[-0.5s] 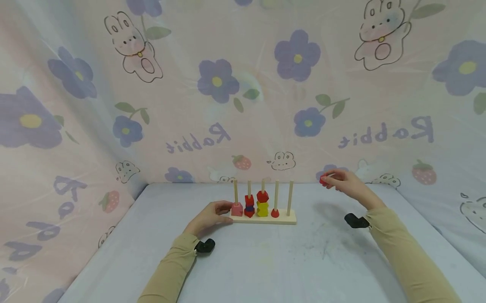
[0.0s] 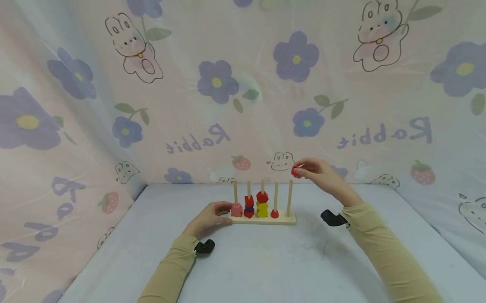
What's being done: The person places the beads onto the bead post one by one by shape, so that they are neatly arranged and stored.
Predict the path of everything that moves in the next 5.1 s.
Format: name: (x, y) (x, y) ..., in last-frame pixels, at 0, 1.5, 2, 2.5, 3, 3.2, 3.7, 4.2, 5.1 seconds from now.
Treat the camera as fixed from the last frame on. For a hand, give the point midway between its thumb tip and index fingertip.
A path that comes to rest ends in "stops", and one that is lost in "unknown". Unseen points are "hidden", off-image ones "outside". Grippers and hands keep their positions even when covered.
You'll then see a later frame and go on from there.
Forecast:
red wooden bead: (295, 172) (276, 187) (275, 206) stops
right hand: (297, 171) (278, 186) (277, 205) (279, 207) (307, 200) (321, 194) (339, 190) stops

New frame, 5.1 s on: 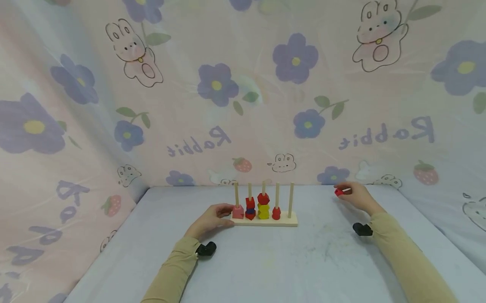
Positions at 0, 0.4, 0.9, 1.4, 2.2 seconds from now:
red wooden bead: (339, 193) (316, 173) (290, 170) (277, 184) (276, 206)
right hand: (339, 192) (319, 173) (293, 172) (278, 185) (277, 207)

